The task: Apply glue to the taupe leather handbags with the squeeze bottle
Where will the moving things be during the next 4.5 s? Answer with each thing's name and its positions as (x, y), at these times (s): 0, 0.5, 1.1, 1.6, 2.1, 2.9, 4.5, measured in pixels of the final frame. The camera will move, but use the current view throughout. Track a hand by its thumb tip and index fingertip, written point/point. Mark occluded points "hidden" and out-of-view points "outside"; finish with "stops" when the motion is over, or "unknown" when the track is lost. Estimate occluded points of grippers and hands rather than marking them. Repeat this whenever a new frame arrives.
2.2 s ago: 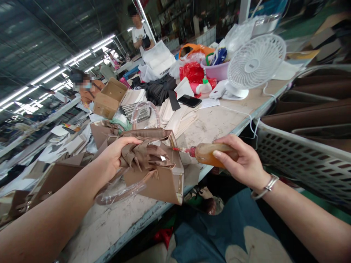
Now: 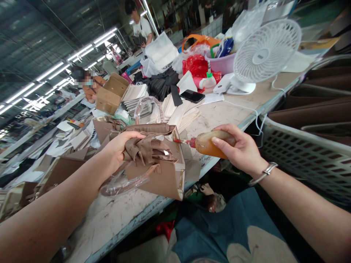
amber glue squeeze bottle with red nozzle: (211, 143) (210, 159) (209, 167) (211, 170) (209, 167) (234, 158) (178, 156)
taupe leather handbag with wrapped handles: (155, 163) (155, 163) (155, 163) (155, 163) (154, 163) (101, 183) (122, 196)
left hand: (144, 139)/(151, 139) (145, 139)/(151, 138) (145, 139)/(151, 138) (144, 140)/(150, 139) (144, 140)/(152, 139) (95, 218)/(106, 209) (162, 257)/(171, 212)
right hand: (213, 139)/(213, 133) (211, 155)/(210, 150) (210, 162)/(209, 159) (212, 164)/(210, 160) (210, 163)/(210, 159) (241, 141)/(235, 146) (148, 216)/(148, 215)

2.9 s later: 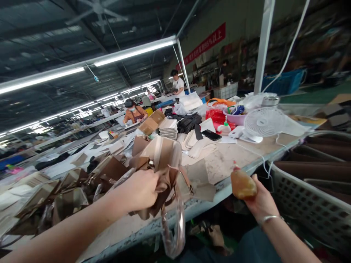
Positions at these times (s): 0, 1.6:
amber glue squeeze bottle with red nozzle: (242, 184) (208, 167)
taupe leather handbag with wrapped handles: (162, 172) (166, 186)
left hand: (155, 191)/(159, 189) (185, 241)/(193, 212)
right hand: (247, 172)/(244, 177) (182, 202)/(180, 204)

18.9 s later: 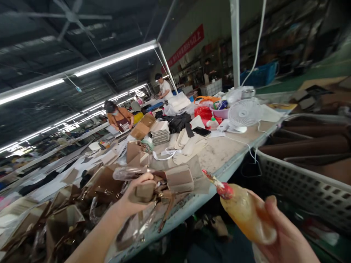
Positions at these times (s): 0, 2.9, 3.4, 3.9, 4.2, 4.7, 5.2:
amber glue squeeze bottle with red nozzle: (246, 212) (208, 167) (209, 167) (211, 168) (210, 165) (212, 167) (213, 169)
taupe leather handbag with wrapped handles: (163, 184) (175, 185) (177, 185) stops
left hand: (153, 191)/(152, 187) (166, 164)/(170, 158) (170, 165)/(175, 159) (174, 165)/(177, 160) stops
right hand: (259, 199)/(239, 193) (206, 170)/(208, 164) (208, 170)/(209, 164) (210, 172)/(211, 165) (208, 169)/(209, 162) (210, 171)/(212, 164) (210, 173)/(213, 166)

